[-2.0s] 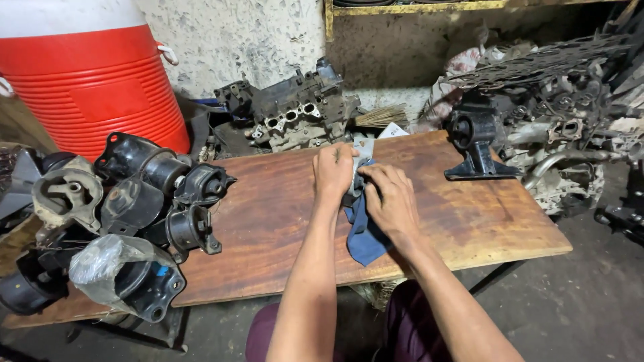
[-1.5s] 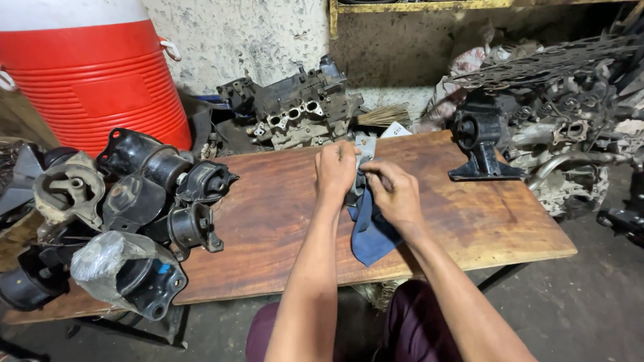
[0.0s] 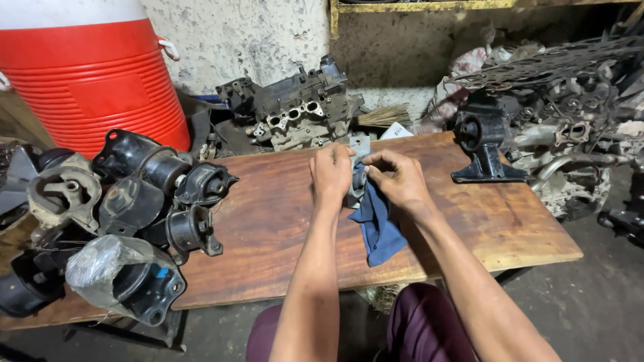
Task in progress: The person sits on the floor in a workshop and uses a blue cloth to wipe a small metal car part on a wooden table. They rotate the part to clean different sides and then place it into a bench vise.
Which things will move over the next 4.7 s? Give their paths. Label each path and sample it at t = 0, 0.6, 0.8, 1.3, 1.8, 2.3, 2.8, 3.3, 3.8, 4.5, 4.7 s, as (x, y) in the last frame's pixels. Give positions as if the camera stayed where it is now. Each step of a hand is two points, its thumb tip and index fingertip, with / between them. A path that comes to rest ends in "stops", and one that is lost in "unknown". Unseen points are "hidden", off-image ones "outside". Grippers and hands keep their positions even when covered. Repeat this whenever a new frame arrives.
left hand: (343, 148)/(357, 153) (342, 148)/(357, 153) (345, 148)/(358, 153) (343, 147)/(356, 152) (336, 150)/(351, 154) (344, 149)/(357, 154) (332, 150)/(348, 153) (341, 148)/(356, 154) (344, 149)/(358, 155) (328, 148)/(346, 154) (326, 147)/(344, 152)
right hand: (367, 169)/(361, 158) (375, 173)/(364, 167) (378, 175)/(369, 167) (367, 178)/(355, 171) (368, 177)/(356, 171) (370, 180)/(358, 176) (369, 177)/(355, 169) (367, 183)/(361, 186) (371, 176)/(373, 182) (361, 171)/(362, 171) (355, 176)/(356, 180)

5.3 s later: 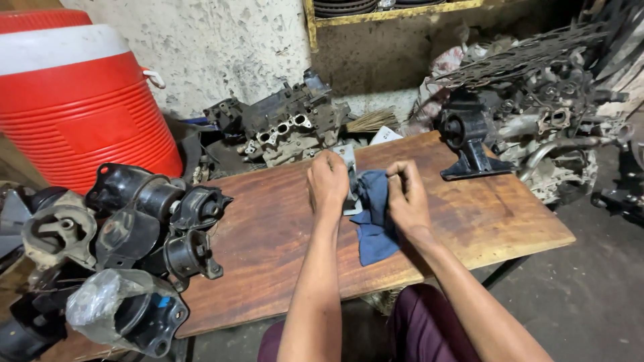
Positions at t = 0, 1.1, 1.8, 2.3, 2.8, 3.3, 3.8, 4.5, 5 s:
blue cloth: (374, 216) (373, 224) (378, 221) (368, 222) (368, 224) (371, 226) (367, 224) (365, 232) (358, 237)
small grey metal engine mount: (349, 181) (349, 181) (332, 189) stops
left hand: (328, 154)/(340, 163) (353, 166)/(331, 166) (335, 158)/(308, 173) (340, 160)/(316, 170) (343, 157)/(324, 163) (339, 158)/(331, 160) (349, 161)/(333, 164) (345, 162)/(329, 159) (349, 160)/(328, 161)
right hand: (396, 175)/(390, 170) (362, 189)/(361, 166) (375, 179)/(384, 167) (349, 177)/(353, 168) (348, 178)/(352, 171) (347, 171)/(352, 166) (350, 179)/(355, 173) (349, 207)/(350, 177) (348, 194)/(347, 175)

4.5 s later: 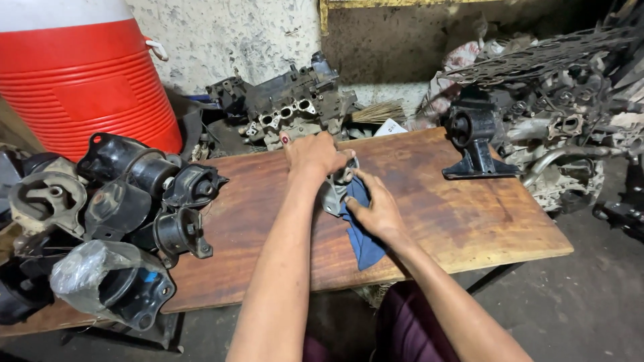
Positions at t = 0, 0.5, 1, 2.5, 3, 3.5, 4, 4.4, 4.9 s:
blue cloth: (362, 227) (355, 232) (348, 237) (356, 248) (364, 246) (353, 244) (364, 238) (360, 240) (365, 230)
left hand: (348, 154)/(332, 150) (352, 153)/(330, 152) (346, 148)/(320, 152) (343, 146)/(325, 151) (345, 147)/(325, 153) (343, 148)/(323, 152) (339, 147)/(319, 152) (336, 145)/(318, 149) (333, 147)/(311, 156)
right hand: (348, 201)/(352, 170) (348, 188)/(349, 168) (343, 196)/(345, 175) (339, 196)/(338, 187) (349, 195)/(341, 187) (340, 193)/(334, 182) (345, 191)/(340, 185) (340, 193)/(342, 189) (358, 186)/(360, 167)

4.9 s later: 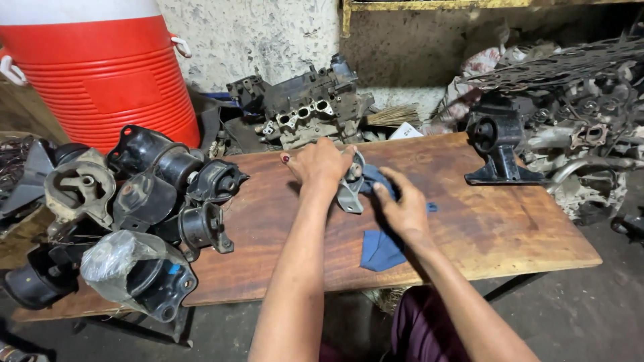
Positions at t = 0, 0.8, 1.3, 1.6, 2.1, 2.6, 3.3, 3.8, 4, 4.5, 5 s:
blue cloth: (384, 231) (379, 240) (375, 241) (369, 232) (365, 237) (369, 244) (369, 222) (367, 217) (367, 217) (364, 216) (361, 216)
left hand: (356, 146)/(332, 155) (363, 146)/(341, 154) (367, 147)/(345, 153) (363, 146)/(342, 153) (361, 145)/(342, 152) (359, 150)/(339, 156) (361, 149)/(342, 157) (360, 151)/(341, 153) (367, 153)/(348, 154) (362, 152)/(344, 159) (361, 160)/(348, 162)
right hand: (379, 187)/(381, 168) (365, 195)/(359, 191) (368, 189)/(360, 184) (369, 181)/(361, 174) (366, 198)/(356, 184) (368, 201)/(356, 191) (383, 178)/(383, 167) (363, 172)/(369, 154) (363, 168)/(372, 160) (367, 157)/(374, 160) (367, 162)/(373, 162)

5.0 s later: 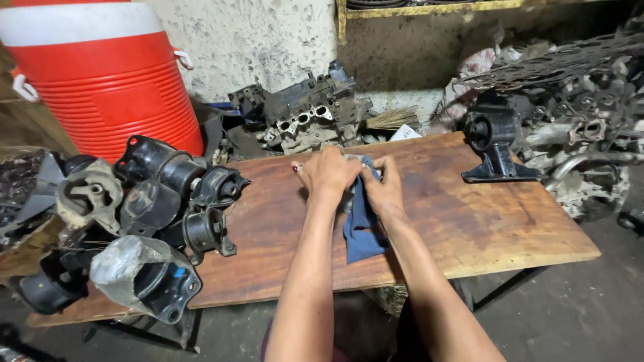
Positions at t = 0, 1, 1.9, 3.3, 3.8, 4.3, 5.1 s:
right hand: (366, 165)/(372, 164) (356, 184)/(357, 175) (360, 172)/(361, 159) (367, 182)/(360, 176) (367, 169)/(371, 160) (370, 160)/(374, 155) (374, 176)/(380, 167)

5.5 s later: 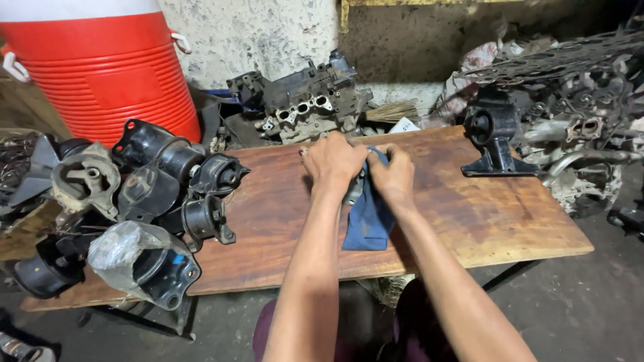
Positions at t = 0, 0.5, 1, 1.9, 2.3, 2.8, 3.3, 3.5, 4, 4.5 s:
blue cloth: (367, 207) (362, 216) (352, 216) (350, 218) (352, 218) (362, 203) (349, 217) (351, 223) (362, 217) (359, 207)
small grey metal engine mount: (354, 177) (356, 176) (350, 173) (343, 175) (345, 174) (341, 171) stops
left hand: (358, 144)/(345, 153) (355, 131)/(345, 145) (341, 129)/(334, 147) (347, 141)/(326, 150) (351, 141)/(329, 149) (352, 136)/(330, 155) (350, 121)/(332, 148) (335, 123)/(324, 151) (333, 141)/(323, 147) (340, 144)/(328, 144)
right hand: (371, 151)/(373, 150) (372, 163)/(370, 152) (360, 166)/(360, 155) (351, 167)/(349, 155) (356, 165)/(354, 155) (358, 140)/(361, 140) (352, 167)/(349, 154) (352, 183)/(345, 167) (368, 183)/(358, 172) (356, 179)/(353, 162)

